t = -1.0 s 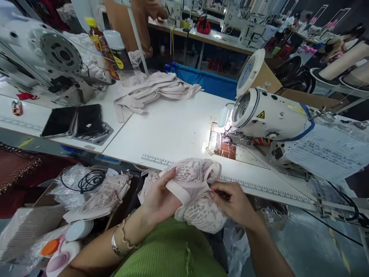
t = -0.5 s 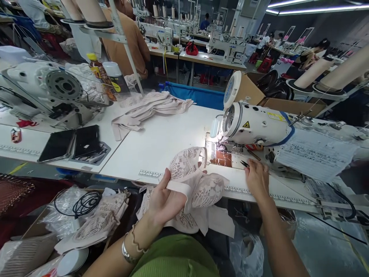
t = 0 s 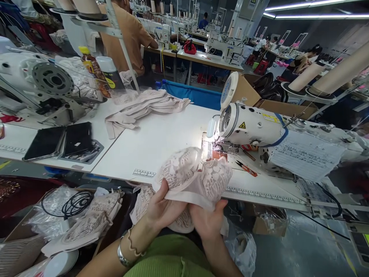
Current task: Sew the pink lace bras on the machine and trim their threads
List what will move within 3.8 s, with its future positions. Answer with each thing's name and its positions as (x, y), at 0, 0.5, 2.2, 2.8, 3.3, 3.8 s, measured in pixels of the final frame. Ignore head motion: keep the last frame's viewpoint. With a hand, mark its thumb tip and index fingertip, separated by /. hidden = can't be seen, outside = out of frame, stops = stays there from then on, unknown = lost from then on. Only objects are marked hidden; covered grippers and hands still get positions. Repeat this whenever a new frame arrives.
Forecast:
pink lace bra: (195, 183) (205, 173) (190, 176) stops
left hand: (166, 176)/(190, 169) (158, 161)/(173, 150) (148, 175)/(146, 177) (179, 178)/(183, 176) (176, 178)/(185, 170) (178, 175)/(184, 162)
right hand: (224, 200)/(203, 178) (235, 178)/(234, 170) (229, 188)/(228, 181) (194, 179)/(189, 179) (198, 178)/(191, 170) (198, 180)/(197, 163)

